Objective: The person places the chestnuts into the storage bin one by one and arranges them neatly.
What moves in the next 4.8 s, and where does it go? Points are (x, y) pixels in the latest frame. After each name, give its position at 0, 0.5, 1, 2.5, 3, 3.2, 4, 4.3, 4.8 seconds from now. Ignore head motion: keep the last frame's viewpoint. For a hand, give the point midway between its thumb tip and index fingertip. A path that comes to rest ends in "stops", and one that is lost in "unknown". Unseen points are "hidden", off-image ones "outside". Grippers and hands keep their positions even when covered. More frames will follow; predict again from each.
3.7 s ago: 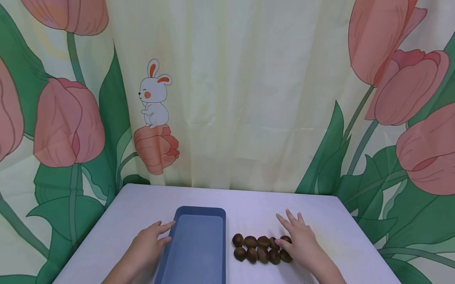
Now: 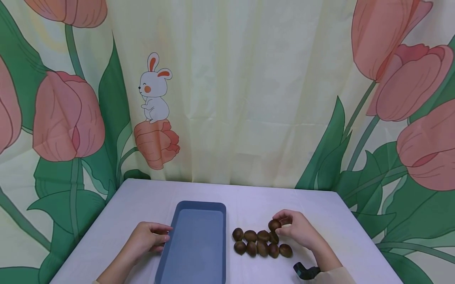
brown chestnut: (274, 226) (259, 220) (240, 214) (193, 215) (193, 217) (191, 219) (188, 216) stops
right hand: (276, 227) (260, 221) (242, 215) (194, 215) (193, 218) (191, 220) (189, 216) (190, 215) (194, 211)

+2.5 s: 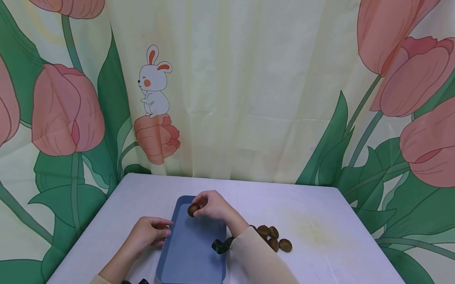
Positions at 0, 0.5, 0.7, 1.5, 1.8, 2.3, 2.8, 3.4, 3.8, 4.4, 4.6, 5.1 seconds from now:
right hand: (194, 211) (193, 214) (192, 215) (189, 212) (190, 210) (195, 206) (202, 205) (212, 211) (234, 218) (264, 222) (272, 224) (284, 231)

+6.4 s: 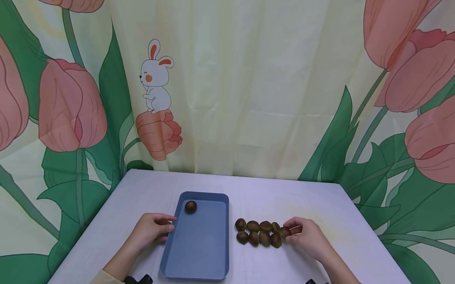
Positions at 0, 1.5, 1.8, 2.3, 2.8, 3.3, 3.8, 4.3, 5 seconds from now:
brown chestnut: (285, 233) (224, 205) (213, 204) (200, 208) (195, 215) (193, 218) (191, 217) stops
right hand: (288, 235) (226, 208) (214, 206) (201, 209) (196, 218) (195, 220) (197, 219) (197, 219) (200, 217)

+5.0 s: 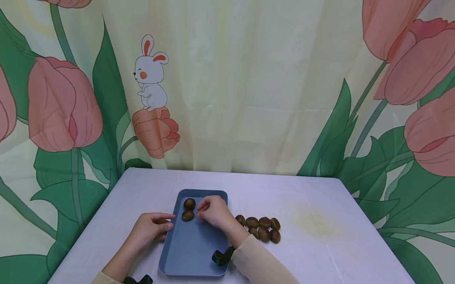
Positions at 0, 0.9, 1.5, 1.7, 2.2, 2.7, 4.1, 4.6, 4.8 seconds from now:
right hand: (199, 215) (218, 211) (235, 210) (242, 211) (260, 210) (273, 215) (278, 224) (279, 220) (276, 219)

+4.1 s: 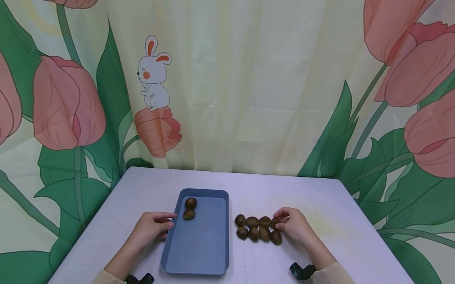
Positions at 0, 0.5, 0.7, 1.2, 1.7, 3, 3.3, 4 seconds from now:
brown chestnut: (276, 222) (276, 219) (274, 218) (261, 215) (240, 208) (195, 220) (193, 225) (190, 226)
right hand: (278, 223) (279, 220) (277, 218) (263, 216) (241, 208) (195, 220) (193, 226) (194, 224)

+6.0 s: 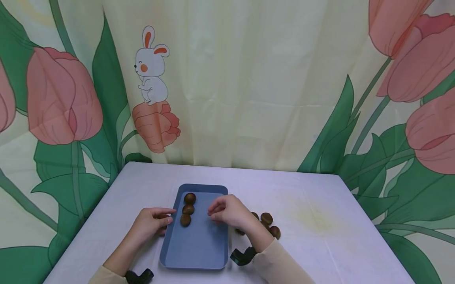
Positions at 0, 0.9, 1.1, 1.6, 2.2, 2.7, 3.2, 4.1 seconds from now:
right hand: (211, 217) (247, 214) (253, 216) (267, 220) (278, 228) (277, 233) (279, 233) (273, 227)

